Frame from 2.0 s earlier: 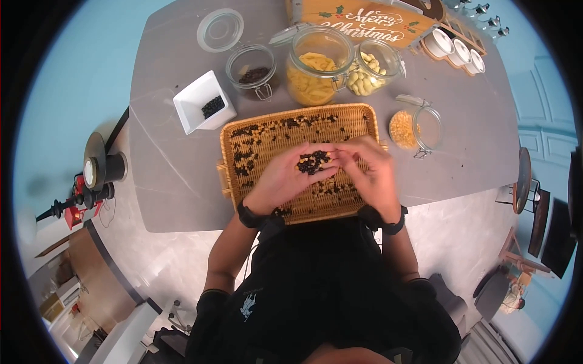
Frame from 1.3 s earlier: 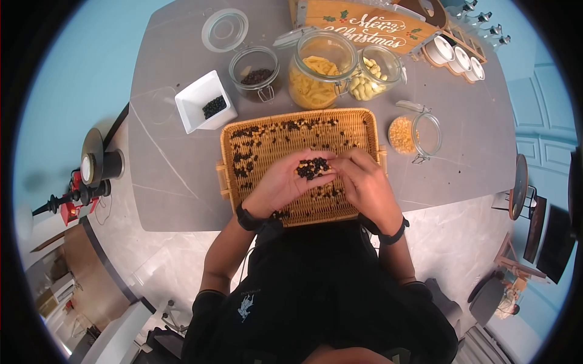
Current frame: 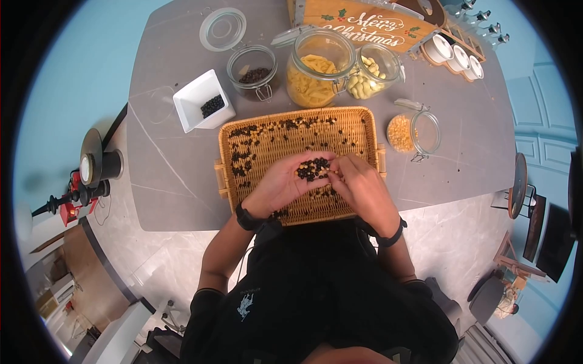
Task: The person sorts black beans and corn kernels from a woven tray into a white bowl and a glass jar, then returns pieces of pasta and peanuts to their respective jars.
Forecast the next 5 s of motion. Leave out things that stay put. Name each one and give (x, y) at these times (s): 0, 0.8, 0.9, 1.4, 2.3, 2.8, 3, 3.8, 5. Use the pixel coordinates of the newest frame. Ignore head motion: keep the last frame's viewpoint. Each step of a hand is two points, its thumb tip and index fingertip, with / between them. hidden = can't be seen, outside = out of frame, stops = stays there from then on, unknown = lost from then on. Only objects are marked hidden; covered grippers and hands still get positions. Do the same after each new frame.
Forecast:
right hand: (334, 176)/(339, 168) (330, 174)/(333, 168) (331, 175)/(332, 168) (331, 180)/(331, 172) (422, 143)/(418, 138) (405, 139)/(406, 135) (335, 173)/(331, 164) (322, 185)/(324, 172) (319, 177)/(320, 169)

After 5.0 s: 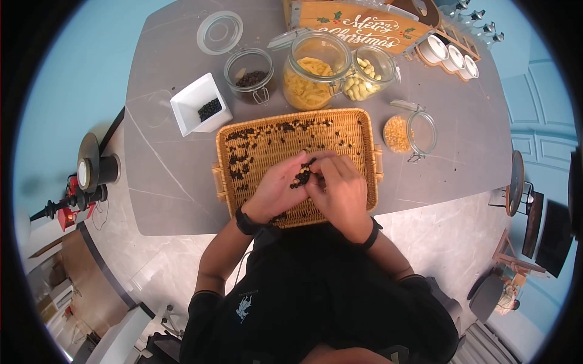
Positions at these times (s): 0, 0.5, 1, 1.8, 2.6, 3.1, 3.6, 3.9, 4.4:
handful of black beans mixed with corn: (302, 175) (305, 175) (310, 175) (307, 178) (314, 171) (309, 187) (313, 178) (313, 177) (308, 176)
left hand: (304, 152)/(332, 153) (301, 154)/(323, 158) (304, 150)/(333, 159) (299, 148)/(330, 162) (298, 143)/(338, 162) (304, 149)/(335, 166) (305, 155)/(330, 162) (311, 156)/(337, 163) (309, 157)/(332, 159)
right hand: (317, 178)/(318, 171) (320, 176)/(321, 167) (356, 153)/(346, 157) (318, 170)/(318, 167) (301, 190)/(299, 180) (299, 185)/(301, 180) (341, 169)/(335, 172) (349, 156)/(339, 162) (321, 177)/(325, 169)

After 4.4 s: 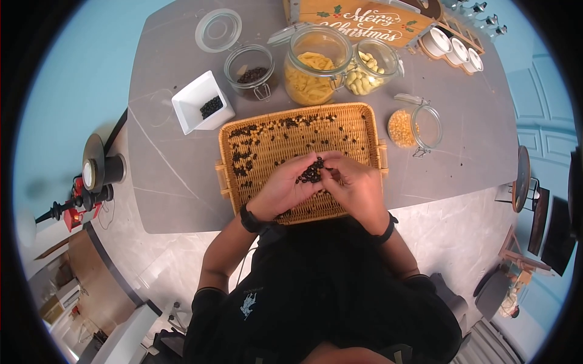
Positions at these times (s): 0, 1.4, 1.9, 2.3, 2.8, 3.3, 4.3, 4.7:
left hand: (311, 153)/(336, 155) (298, 139)/(343, 161) (304, 141)/(345, 164) (305, 143)/(342, 163) (304, 145)/(337, 162) (308, 144)/(340, 163) (312, 149)/(342, 165) (308, 150)/(338, 162)
right hand: (324, 172)/(328, 165) (321, 182)/(323, 172) (315, 182)/(322, 174) (373, 152)/(368, 159) (331, 180)/(329, 176) (332, 185)/(328, 176) (355, 162)/(351, 166) (334, 172)/(328, 173)

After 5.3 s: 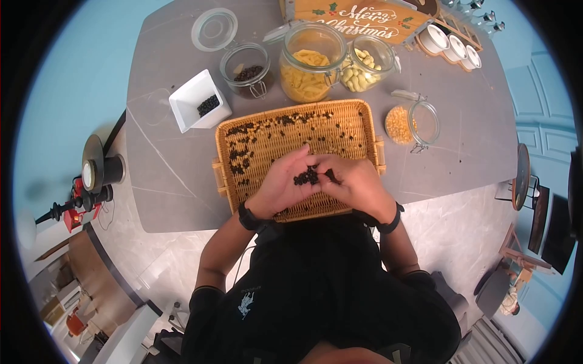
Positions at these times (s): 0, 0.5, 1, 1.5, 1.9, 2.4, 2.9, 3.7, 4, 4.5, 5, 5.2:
small handful of yellow corn kernels: hidden hidden hidden hidden hidden hidden hidden hidden hidden (376, 150) (453, 120) hidden
left hand: (304, 145)/(335, 160) (289, 134)/(335, 153) (285, 130)/(337, 152) (287, 133)/(340, 154) (284, 133)/(339, 153) (287, 135)/(342, 155) (286, 134)/(338, 155) (293, 134)/(339, 153) (293, 138)/(335, 154) unknown
right hand: (323, 177)/(326, 172) (347, 158)/(340, 170) (324, 177)/(321, 168) (313, 187)/(317, 177) (317, 184)/(318, 170) (318, 187)/(320, 176) (324, 180)/(325, 177) (325, 177)/(323, 168) (339, 163)/(334, 167) (391, 131)/(376, 129) (478, 118)/(456, 99) (473, 113)/(448, 93)

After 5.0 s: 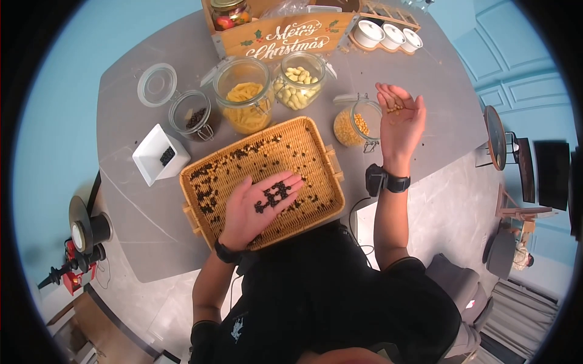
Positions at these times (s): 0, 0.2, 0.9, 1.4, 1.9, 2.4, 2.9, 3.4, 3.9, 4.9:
handful of black beans mixed with corn: (273, 196) (270, 195) (258, 188) (252, 188) hidden hidden hidden hidden hidden hidden
left hand: (248, 173)/(290, 174) (246, 172)/(288, 172) (230, 167)/(274, 165) (217, 167)/(261, 162) (204, 157)/(207, 191) (102, 141)/(123, 160) (109, 139)/(137, 144) (107, 149)/(137, 122) (93, 180)/(110, 122) (211, 143)/(239, 148)
right hand: (420, 98)/(391, 87) (413, 94)/(383, 84) (371, 92)/(365, 89) (368, 94)/(364, 91) (367, 97)/(363, 94) (365, 96)/(363, 94) (365, 107)/(363, 102) (341, 115)/(338, 112) (324, 134)/(319, 129) (264, 211)/(250, 199)

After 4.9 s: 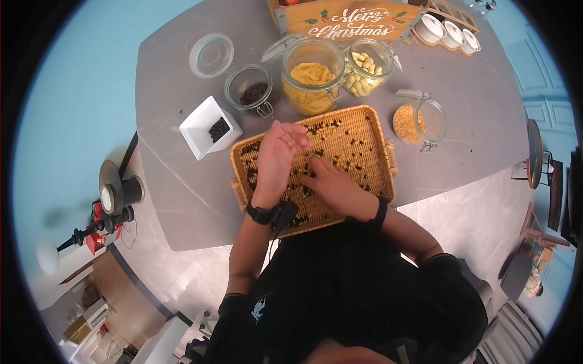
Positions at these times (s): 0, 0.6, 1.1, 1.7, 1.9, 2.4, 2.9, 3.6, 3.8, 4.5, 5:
small bunch of black beans and corn: hidden hidden (313, 167) (312, 172) (311, 172) (307, 177) (310, 177) (314, 177) (325, 172) (316, 167) (305, 153)
pinch of yellow corn kernels: hidden hidden hidden hidden hidden hidden hidden (319, 171) (362, 154) hidden hidden
left hand: (271, 122)/(301, 130) (302, 133)/(330, 139) (310, 142)/(331, 146) (306, 137)/(336, 153) (304, 135)/(340, 150) (298, 131)/(347, 152) (301, 134)/(346, 153) (304, 136)/(345, 151) (311, 137)/(354, 159) (306, 137)/(343, 149) (295, 135)/(318, 133)
right hand: (315, 195)/(303, 181) (324, 173)/(317, 163) (330, 173)/(316, 153) (325, 175)/(317, 164) (321, 174)/(316, 166) (312, 181)/(306, 171) (310, 180)/(307, 173) (320, 174)/(318, 167) (363, 155)/(364, 147) (438, 119)/(439, 109) (357, 181)/(352, 148)

